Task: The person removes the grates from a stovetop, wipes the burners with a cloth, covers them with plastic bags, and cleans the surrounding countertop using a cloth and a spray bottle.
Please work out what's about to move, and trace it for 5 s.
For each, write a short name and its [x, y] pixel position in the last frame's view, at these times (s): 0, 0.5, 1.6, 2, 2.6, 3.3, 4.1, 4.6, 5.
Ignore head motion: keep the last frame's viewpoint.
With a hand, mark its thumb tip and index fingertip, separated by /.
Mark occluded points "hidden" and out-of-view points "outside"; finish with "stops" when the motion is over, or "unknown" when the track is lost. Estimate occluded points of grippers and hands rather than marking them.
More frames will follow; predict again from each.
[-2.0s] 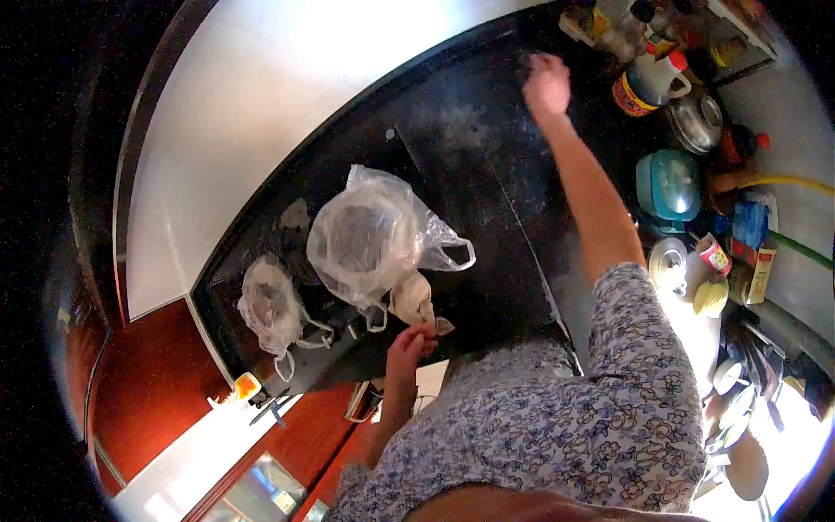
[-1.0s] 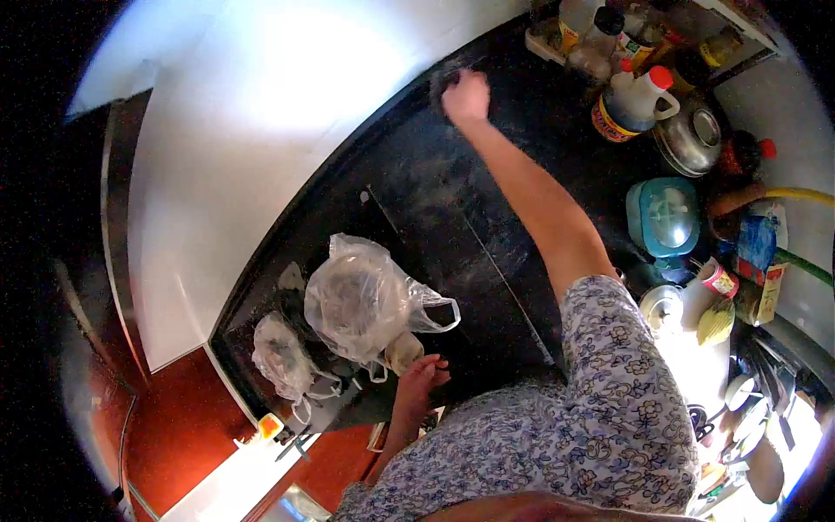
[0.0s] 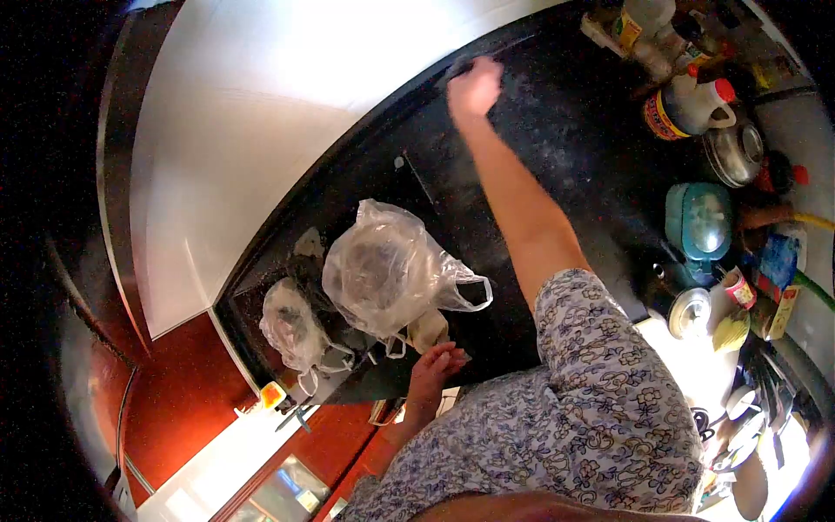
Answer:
steel wool scrubber: [465, 70] [514, 42] [569, 152] [563, 71] [534, 112] [538, 58] [485, 79] [509, 73] [505, 69]
left hand: [444, 352]/[452, 344] [437, 355]/[444, 347] [460, 334]/[470, 327] [463, 342]/[472, 334] [475, 335]/[485, 330] [457, 336]/[465, 329] [471, 333]/[479, 325] stops
right hand: [468, 74]/[473, 64] [498, 55]/[513, 47] [571, 153]/[561, 136] [565, 80]/[550, 65] [543, 122]/[531, 105] [535, 67]/[529, 54] [491, 83]/[494, 72] [523, 81]/[516, 68] [512, 78]/[505, 68]

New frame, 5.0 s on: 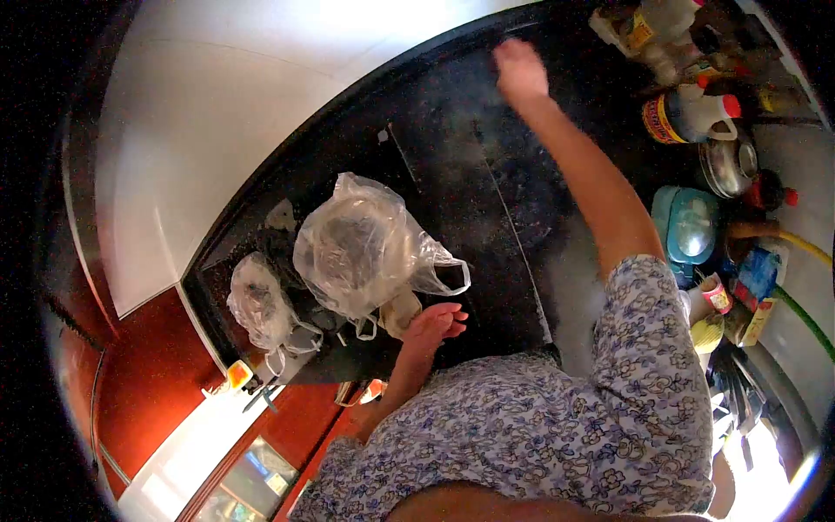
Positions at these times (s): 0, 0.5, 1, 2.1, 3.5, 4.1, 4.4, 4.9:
steel wool scrubber: [506, 52] [431, 88] [451, 62] [422, 141] [532, 140] [514, 182] [579, 136] [548, 104]
left hand: [446, 315]/[454, 308] [440, 321]/[450, 313] [425, 339]/[433, 330] [423, 342]/[431, 334] [432, 319]/[425, 291] [435, 336]/[429, 310] [428, 349]/[425, 327] [439, 356]/[437, 336]
right hand: [512, 62]/[506, 52] [441, 97]/[432, 84] [456, 71]/[443, 57] [430, 134]/[410, 131] [533, 157]/[521, 139] [520, 204]/[513, 184] [575, 156]/[572, 137] [550, 126]/[540, 106]

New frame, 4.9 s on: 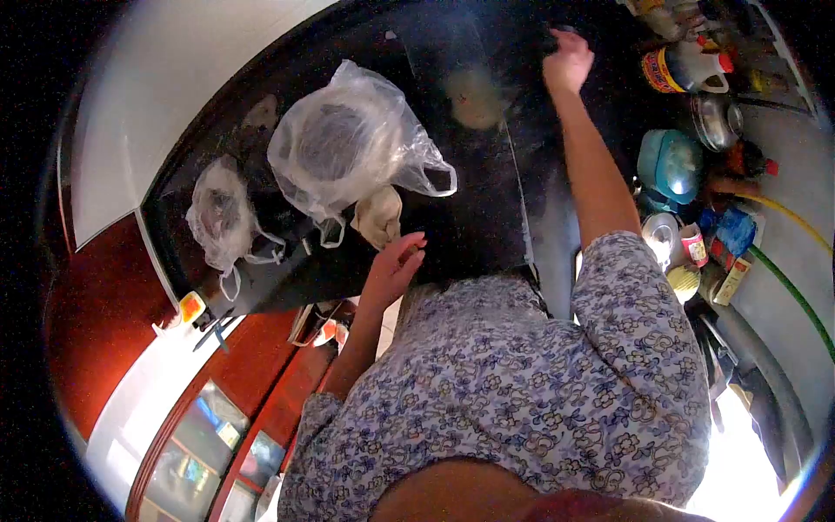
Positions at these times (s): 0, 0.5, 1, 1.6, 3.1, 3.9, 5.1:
steel wool scrubber: [557, 38] [444, 70] [434, 91] [429, 62] [490, 43] stops
left hand: [422, 254]/[422, 232] [439, 252]/[441, 233] [441, 248]/[445, 231] [444, 251]/[448, 234] [443, 246]/[448, 230] [430, 263]/[434, 246] [431, 265]/[434, 250]
right hand: [557, 53]/[552, 34] [464, 61]/[440, 58] [456, 87]/[430, 84] [447, 66]/[426, 64] [472, 103]/[466, 96] [480, 99]/[481, 89] [455, 83]/[450, 75]

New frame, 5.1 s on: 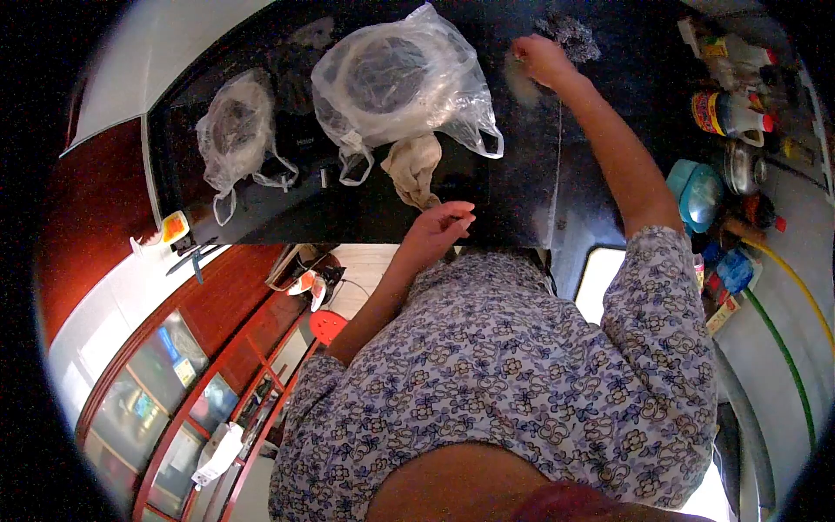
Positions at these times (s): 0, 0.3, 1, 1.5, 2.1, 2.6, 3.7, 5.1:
left hand: [465, 222]/[470, 209] [466, 222]/[471, 208] [465, 224]/[470, 212] [462, 225]/[468, 211] [458, 223]/[463, 210] [413, 251]/[417, 237] [372, 350]/[372, 341] [354, 294]/[356, 283]
right hand: [525, 60]/[522, 51] [536, 62]/[534, 56] [543, 75]/[545, 64] [545, 69]/[553, 61] [528, 56]/[530, 47] [534, 46]/[531, 46] [237, 327]/[224, 326] [307, 182]/[310, 171]

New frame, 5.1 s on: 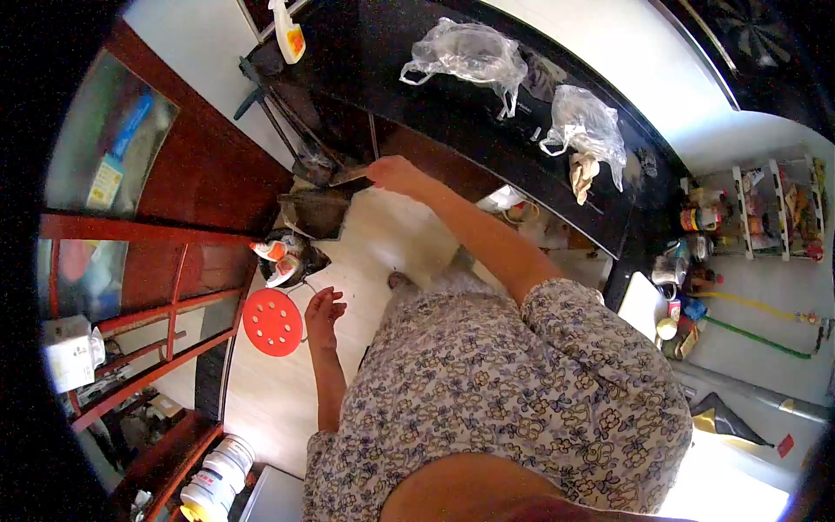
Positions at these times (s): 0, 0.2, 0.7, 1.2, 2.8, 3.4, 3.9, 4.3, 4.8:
dark gray cloth: [541, 74] [541, 74] [541, 74] [541, 74] outside [333, 27] [342, 30] [332, 17] [324, 20]
white spray bottle with yellow label: [290, 38] [290, 38] [290, 38] [290, 38] [290, 38] [293, 18] [287, 29] [284, 48] [290, 32]
left hand: [328, 295]/[331, 289] [329, 295]/[332, 289] [338, 290]/[340, 285] [351, 273]/[354, 268] [311, 71]/[311, 70] [303, 9]/[287, 9] [291, 22]/[282, 23] [290, 41]/[279, 41] [296, 27]/[287, 25]
right hand: [364, 178]/[365, 175] [389, 155]/[384, 157] [453, 124]/[442, 124] [557, 97]/[549, 93] outside [346, 25]/[349, 16] [322, 52]/[327, 34] [322, 24]/[324, 15] [308, 32]/[311, 18]

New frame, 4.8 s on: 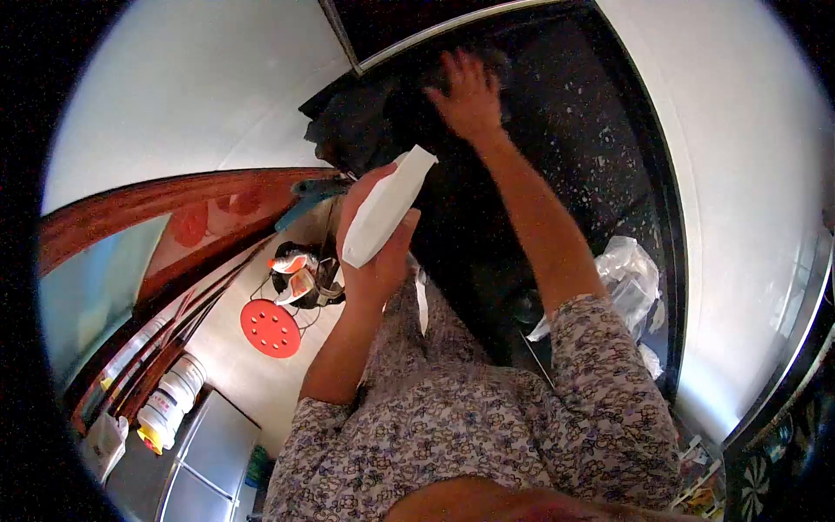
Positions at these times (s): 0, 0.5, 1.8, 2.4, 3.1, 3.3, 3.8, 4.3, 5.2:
dark gray cloth: [475, 76] [555, 119] [625, 121] [606, 129] [598, 168] [624, 183] [600, 194] [581, 212] [623, 195]
white spray bottle with yellow label: [389, 204] [412, 156] [399, 147] stops
left hand: [407, 217]/[387, 181] [433, 169]/[408, 141] [431, 175]/[395, 148] [398, 232]/[382, 203] [427, 194]/[382, 153] [439, 182]/[384, 141] [430, 165]/[396, 133] [425, 163]/[395, 137] [429, 190]/[390, 135]
right hand: [435, 88]/[453, 55] [518, 110]/[531, 95] [616, 108]/[625, 105] [583, 132]/[599, 115] [579, 174]/[591, 155] [616, 187]/[616, 175] [595, 190]/[606, 178] [553, 216]/[579, 195] [591, 190]/[617, 178]

